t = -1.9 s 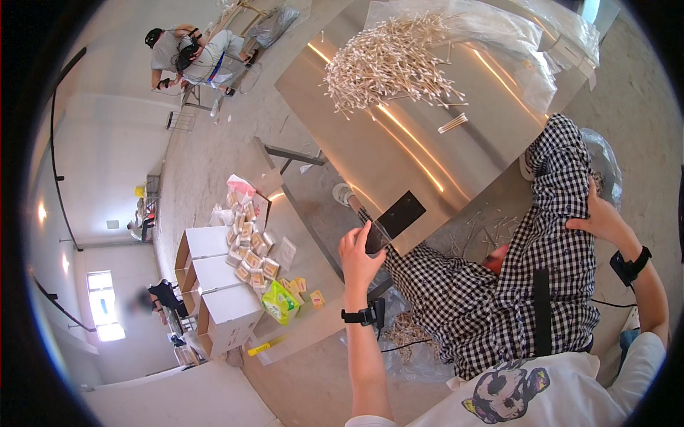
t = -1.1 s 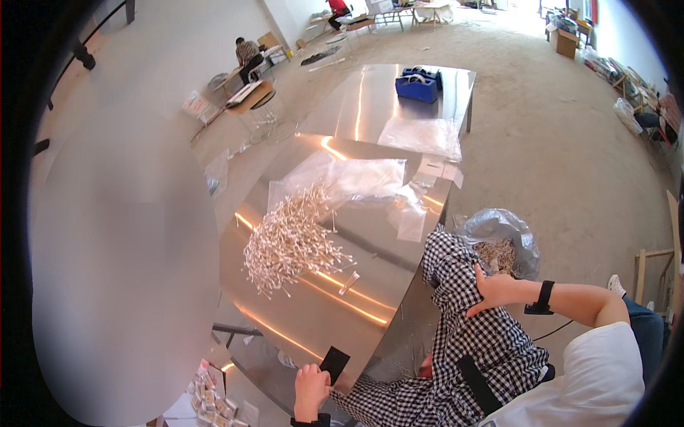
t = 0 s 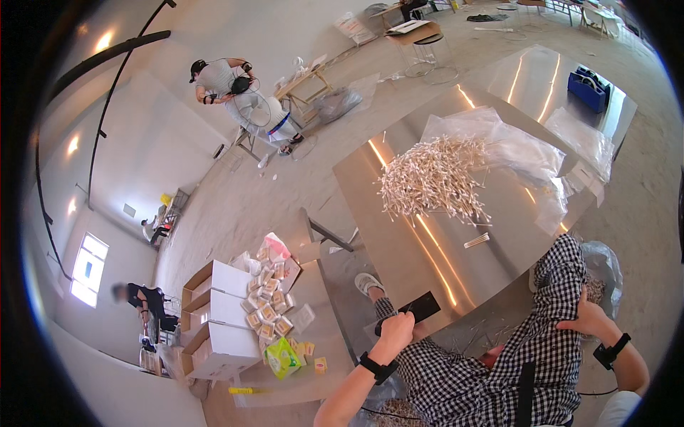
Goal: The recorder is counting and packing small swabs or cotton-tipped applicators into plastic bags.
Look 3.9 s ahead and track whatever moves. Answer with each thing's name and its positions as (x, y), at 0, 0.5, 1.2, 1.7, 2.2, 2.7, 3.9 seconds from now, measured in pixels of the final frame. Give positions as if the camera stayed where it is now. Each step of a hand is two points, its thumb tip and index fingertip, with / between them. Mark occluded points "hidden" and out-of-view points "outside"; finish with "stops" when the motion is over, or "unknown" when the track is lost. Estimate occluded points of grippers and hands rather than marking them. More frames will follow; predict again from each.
left hand: (406, 328)/(405, 324) (408, 326)/(407, 324) (408, 325)/(409, 326) (408, 324)/(409, 321) (413, 324)/(413, 320) (423, 310)/(420, 294) outside
right hand: (556, 331)/(590, 284) (556, 330)/(590, 284) (555, 331)/(590, 285) (553, 331)/(588, 285) (556, 330)/(589, 283) (568, 313)/(587, 272) (572, 314)/(592, 273)

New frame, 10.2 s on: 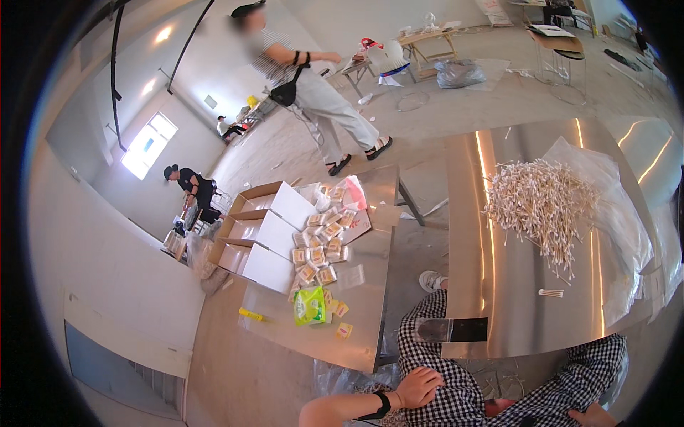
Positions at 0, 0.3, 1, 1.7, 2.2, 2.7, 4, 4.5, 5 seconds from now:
left hand: (437, 387)/(442, 383) (437, 386)/(443, 383) (438, 385)/(444, 382) (436, 384)/(442, 383) (435, 386)/(441, 384) (436, 385)/(441, 384) (414, 392)/(406, 386) (406, 415)/(408, 412) (412, 378)/(414, 370)
right hand: (568, 414)/(580, 408) (569, 414)/(581, 407) (568, 413)/(579, 407) (571, 414)/(593, 392) (563, 418)/(587, 403) (563, 419)/(585, 403) (573, 408)/(591, 391) (567, 409)/(569, 405) (569, 384)/(569, 380)

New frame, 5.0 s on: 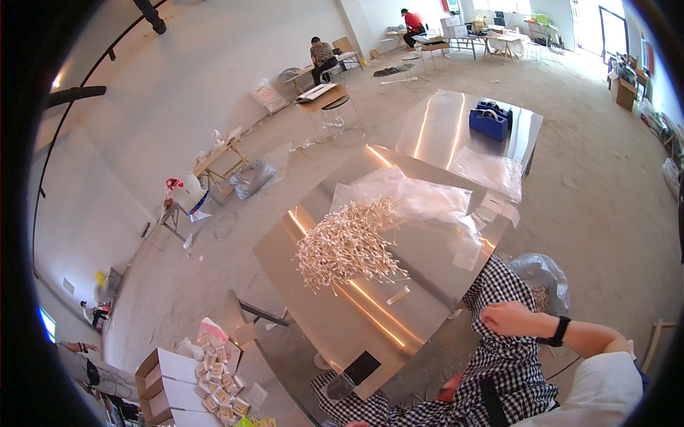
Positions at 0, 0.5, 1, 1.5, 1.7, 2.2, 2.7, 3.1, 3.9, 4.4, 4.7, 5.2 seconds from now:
small bundle of cotton swabs: (398, 296) (398, 296) (398, 296) (398, 296) (395, 296) (393, 299) (393, 303) (400, 315) (402, 310) (396, 311) (395, 315) (401, 308)
left hand: outside/(368, 424) (356, 380)/(335, 368) (399, 365)/(363, 354) (353, 394)/(332, 371) (353, 394)/(335, 371) (354, 392)/(336, 370) (366, 353)/(351, 329) (399, 279)/(388, 264) (388, 336)/(373, 320) (388, 321)/(380, 310) (382, 333)/(375, 327) (364, 336)/(361, 337)
right hand: (486, 324)/(484, 322) (390, 370)/(386, 366) (408, 344)/(401, 338) (400, 301)/(395, 287) (400, 300)/(396, 284) (396, 304)/(393, 289) (397, 305)/(391, 299) (402, 323)/(399, 323) (401, 316)/(400, 315) (399, 312)/(392, 302) (402, 313)/(398, 311) (406, 307)/(406, 307)

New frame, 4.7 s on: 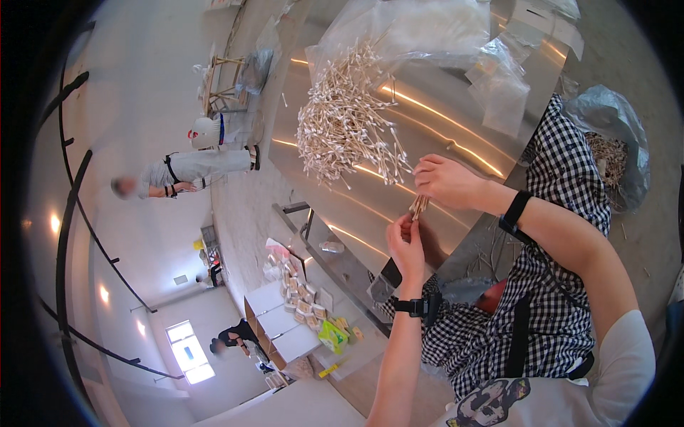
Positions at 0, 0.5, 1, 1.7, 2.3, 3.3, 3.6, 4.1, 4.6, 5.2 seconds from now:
left hand: (414, 221)/(405, 215) (396, 226)/(394, 226) (415, 210)/(412, 207) (414, 216)/(411, 211) (408, 205)/(403, 203) (415, 199)/(410, 190) (420, 212)/(414, 201) (418, 198)/(404, 193) (431, 217)/(410, 205) (418, 215)/(408, 209)
right hand: (432, 195)/(426, 193) (434, 189)/(434, 189) (436, 190)/(434, 188) (432, 206)/(428, 201) (430, 201)/(425, 193) (440, 199)/(435, 195) (438, 201)/(436, 198) (436, 201)/(409, 178) (435, 201)/(426, 189) (435, 197)/(424, 192)

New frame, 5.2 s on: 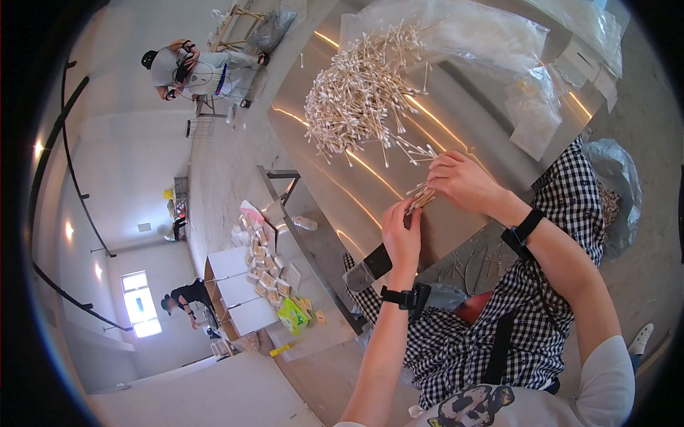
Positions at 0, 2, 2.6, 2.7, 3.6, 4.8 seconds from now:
small bundle of cotton swabs: (422, 199) (430, 191) (436, 207) (425, 198) (412, 193) (429, 213)
left hand: (418, 209)/(409, 201) (450, 200)/(409, 181) (461, 214)/(417, 197) (450, 203)/(406, 188) (448, 204)/(403, 189) (452, 221)/(408, 204)
right hand: (441, 195)/(431, 187) (453, 179)/(446, 178) (453, 165)/(443, 155) (450, 166)/(440, 156) (448, 169)/(439, 163) (440, 188)/(439, 185)

